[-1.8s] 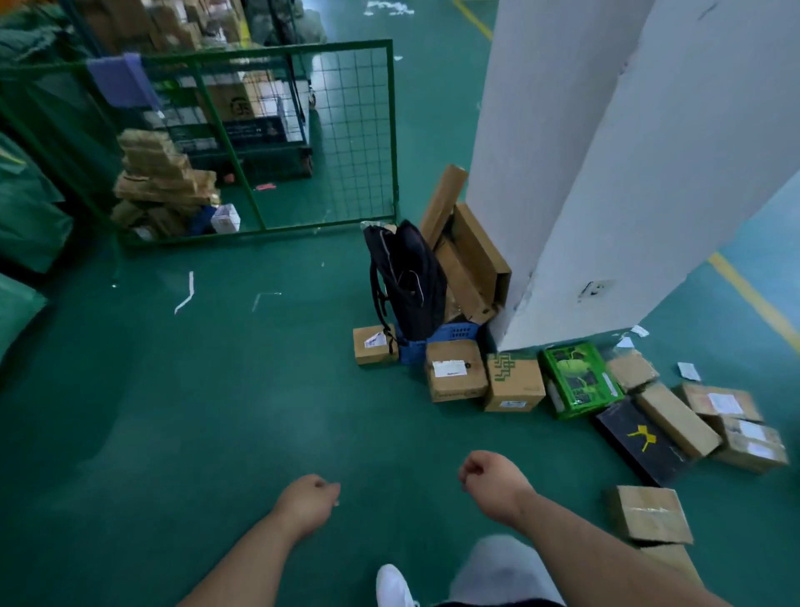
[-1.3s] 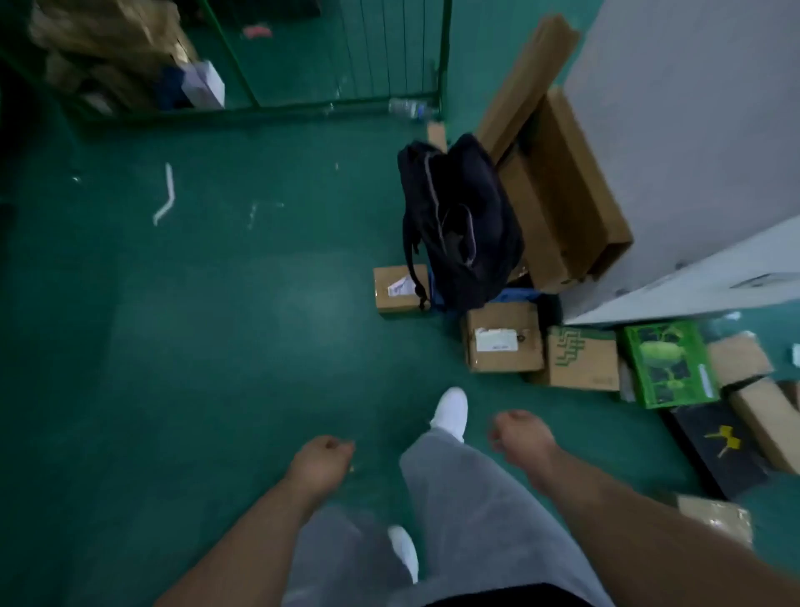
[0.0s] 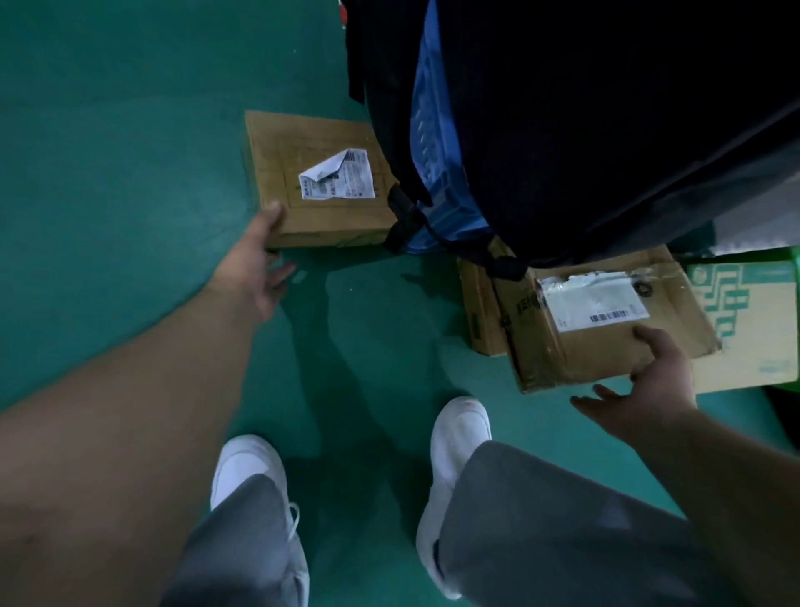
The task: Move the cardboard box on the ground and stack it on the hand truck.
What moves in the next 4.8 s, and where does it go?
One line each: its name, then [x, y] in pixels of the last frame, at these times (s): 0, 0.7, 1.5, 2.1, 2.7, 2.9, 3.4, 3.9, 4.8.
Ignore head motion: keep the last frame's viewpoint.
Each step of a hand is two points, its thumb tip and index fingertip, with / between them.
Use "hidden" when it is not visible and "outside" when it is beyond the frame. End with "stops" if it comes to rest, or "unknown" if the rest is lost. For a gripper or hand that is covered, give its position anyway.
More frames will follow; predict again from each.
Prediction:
worn cardboard box with white label: [600, 315] outside hidden hidden hidden hidden hidden hidden hidden
right hand: [624, 327]/[611, 347] outside unknown

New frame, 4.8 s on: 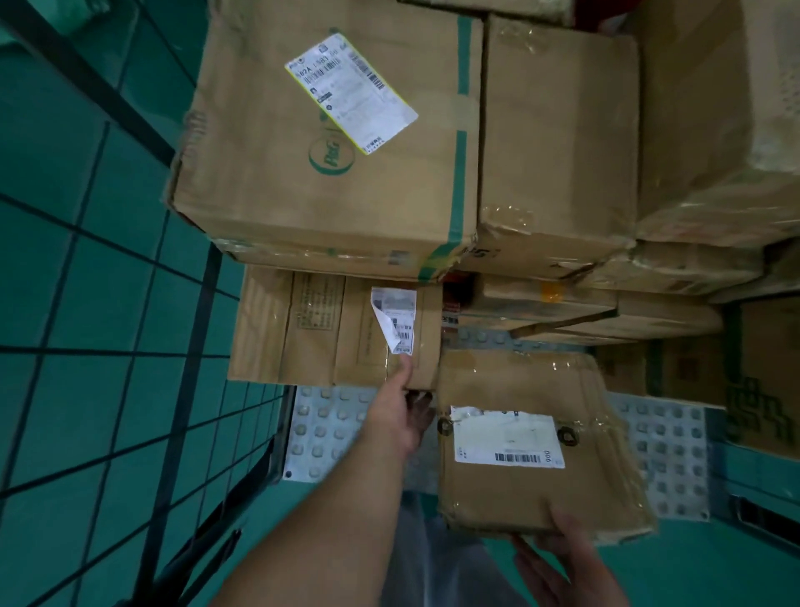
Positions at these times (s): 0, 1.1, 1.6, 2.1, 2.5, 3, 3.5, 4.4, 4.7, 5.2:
small cardboard box with peeling label: [389, 330] [410, 336] stops
worn cardboard box with white label: [538, 444] [289, 342] [291, 343] [303, 342] stops
left hand: [417, 353]/[425, 367] [214, 438]/[270, 436] [258, 431]/[270, 446] [625, 597]/outside outside outside outside outside outside outside
right hand: [541, 501]/[530, 529] [272, 416]/[269, 435] [403, 482]/[397, 498] [724, 600]/[679, 588] outside outside outside outside outside outside

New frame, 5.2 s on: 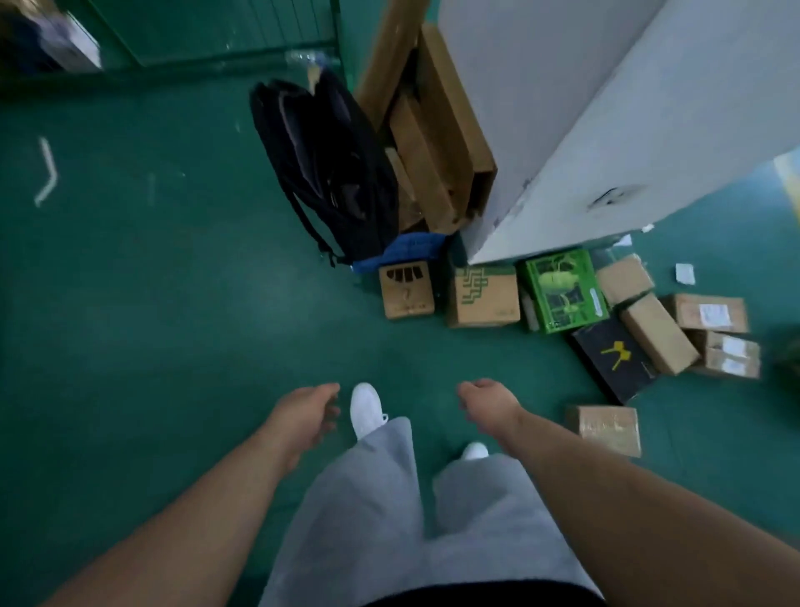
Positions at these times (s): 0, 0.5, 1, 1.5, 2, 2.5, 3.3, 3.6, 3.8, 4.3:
square cardboard box with black marks: [406, 289] [406, 289] [406, 289] [404, 287] [399, 325] [377, 360] outside outside outside outside
cardboard box with green pattern: [484, 295] [484, 295] [484, 295] [475, 310] [467, 358] [473, 406] [431, 500] outside outside outside
left hand: [336, 385]/[340, 398] [386, 323]/[384, 334] [399, 299]/[386, 308] [402, 300]/[385, 304] [392, 335]/[384, 328] [366, 378]/[356, 376] outside outside outside outside
right hand: [462, 388]/[462, 394] [465, 304]/[482, 313] [493, 287]/[519, 297] [477, 313]/[489, 314] [480, 343]/[478, 338] [496, 341]/[477, 369] [452, 482]/[450, 465] outside outside outside

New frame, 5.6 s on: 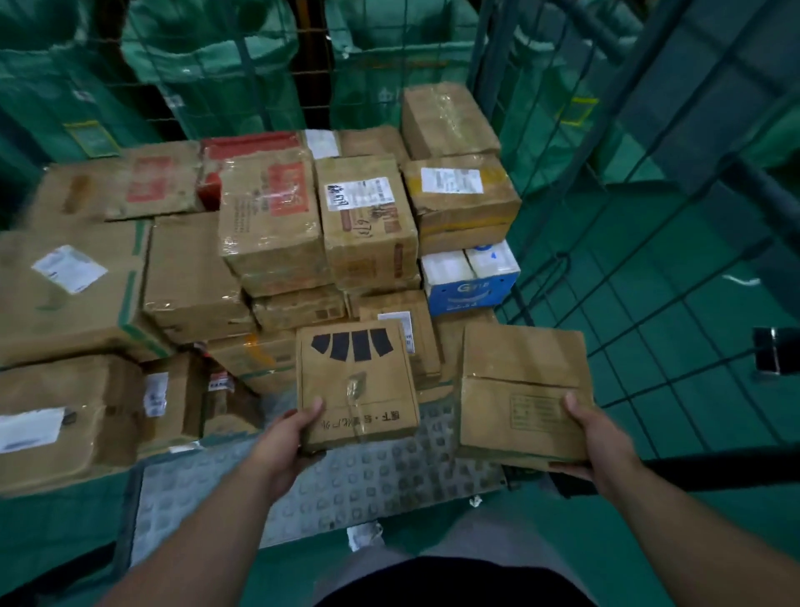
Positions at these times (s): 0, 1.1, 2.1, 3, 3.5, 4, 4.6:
square cardboard box with black marks: [356, 382] [412, 334] stops
cardboard box with green pattern: [525, 394] [511, 327] stops
left hand: [324, 403]/[326, 411] [388, 347]/[386, 357] [410, 417]/[371, 419] outside outside outside unknown
right hand: [562, 395]/[562, 405] [524, 324]/[517, 350] [529, 394]/[509, 411] outside outside unknown

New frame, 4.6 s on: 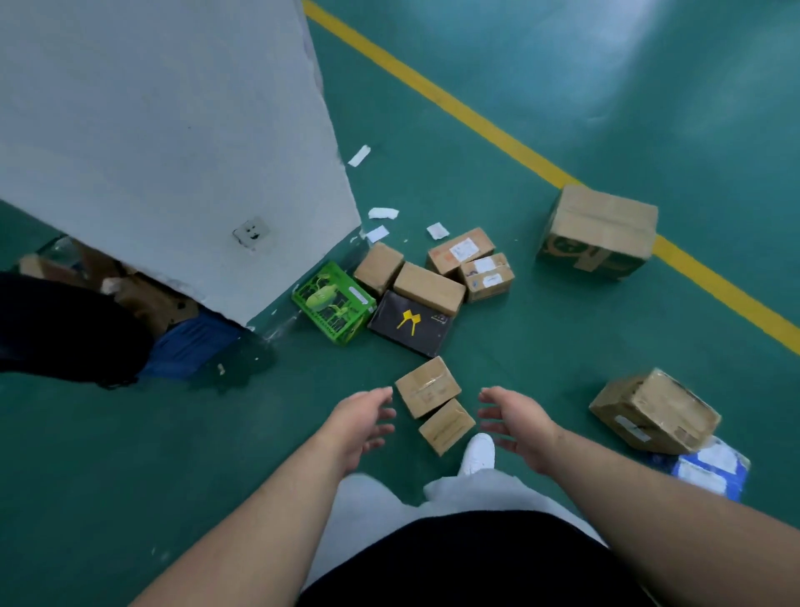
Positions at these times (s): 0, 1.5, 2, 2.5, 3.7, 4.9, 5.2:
black box with yellow logo: [410, 323] [406, 319] [409, 317] [402, 296] outside hidden hidden
long plain cardboard box: [429, 288] [422, 289] [429, 286] [457, 264] outside hidden hidden
left hand: [388, 389]/[394, 401] [408, 329]/[406, 341] [408, 320]/[406, 332] [397, 293]/[384, 307] outside unknown
right hand: [484, 394]/[476, 402] [433, 306]/[435, 279] [440, 307]/[441, 280] [466, 274]/[475, 253] outside unknown

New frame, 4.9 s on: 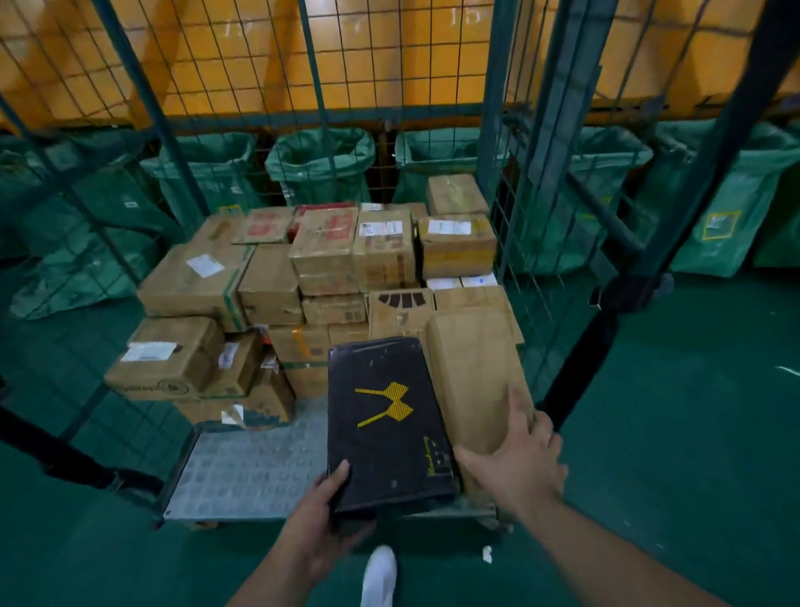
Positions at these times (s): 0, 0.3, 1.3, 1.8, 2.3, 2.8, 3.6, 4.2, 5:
black box with yellow logo: [389, 423] [417, 342] [455, 298] [458, 294] [465, 309] [465, 309] hidden hidden hidden
long plain cardboard box: [481, 388] [493, 307] [491, 269] [495, 258] [496, 266] [496, 266] hidden hidden hidden
left hand: [355, 471]/[358, 474] [383, 361]/[389, 372] [453, 305]/[453, 317] [450, 304]/[440, 320] [451, 370]/[449, 375] [571, 536]/[567, 541] outside unknown
right hand: [453, 443]/[520, 384] [453, 340]/[521, 296] [465, 271]/[504, 254] [469, 251]/[495, 242] [450, 341]/[457, 353] [593, 576]/[589, 590] unknown

